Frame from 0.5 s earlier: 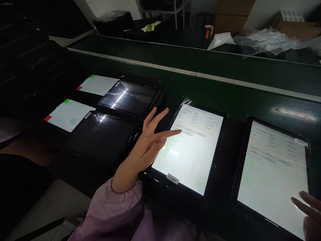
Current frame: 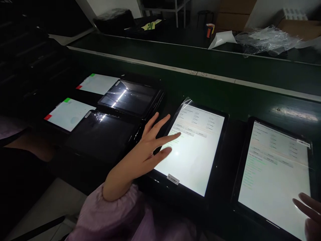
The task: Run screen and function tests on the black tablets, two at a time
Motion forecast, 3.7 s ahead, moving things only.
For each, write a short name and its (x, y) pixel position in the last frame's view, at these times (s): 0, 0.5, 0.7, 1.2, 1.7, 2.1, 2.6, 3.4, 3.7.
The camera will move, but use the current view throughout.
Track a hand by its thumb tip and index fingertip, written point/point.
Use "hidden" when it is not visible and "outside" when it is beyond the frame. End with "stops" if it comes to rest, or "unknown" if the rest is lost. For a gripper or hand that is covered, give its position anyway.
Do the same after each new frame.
left hand: (171, 150)/(180, 134) (171, 182)/(167, 137) (182, 185)/(176, 143) (186, 170)/(179, 129) (189, 176)/(182, 132) (184, 160)/(175, 125) (168, 154)/(163, 125) (167, 161)/(165, 126) (168, 161)/(164, 124)

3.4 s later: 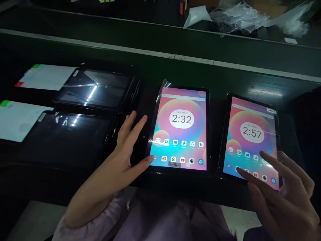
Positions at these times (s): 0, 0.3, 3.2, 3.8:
left hand: (152, 150)/(144, 115) (153, 149)/(142, 113) (156, 121)/(154, 100) (158, 120)/(156, 100)
right hand: (248, 179)/(237, 170) (244, 180)/(248, 169) (292, 150)/(275, 146) (285, 143)/(270, 136)

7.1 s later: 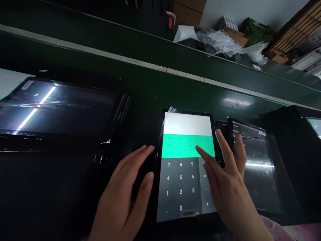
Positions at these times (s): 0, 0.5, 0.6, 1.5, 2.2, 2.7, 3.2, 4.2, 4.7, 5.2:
left hand: (149, 170)/(153, 146) (145, 187)/(162, 174) (147, 185)/(164, 174) (147, 179)/(161, 157) (147, 170)/(159, 149) (167, 149)/(164, 130) (165, 143)/(163, 125) (167, 150)/(178, 136) (164, 141)/(166, 123) (171, 138)/(166, 123)
right hand: (210, 166)/(198, 150) (213, 163)/(203, 149) (214, 167)/(201, 153) (212, 165)/(201, 151) (264, 156)/(254, 145) (259, 152)/(250, 140) unknown

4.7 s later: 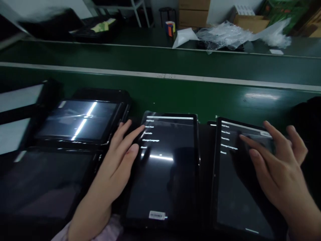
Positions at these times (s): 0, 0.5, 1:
left hand: (136, 143)/(143, 127) (143, 141)/(149, 126) (131, 144)/(147, 138)
right hand: (252, 154)/(242, 140) (275, 160)/(266, 140) (258, 161)/(240, 151)

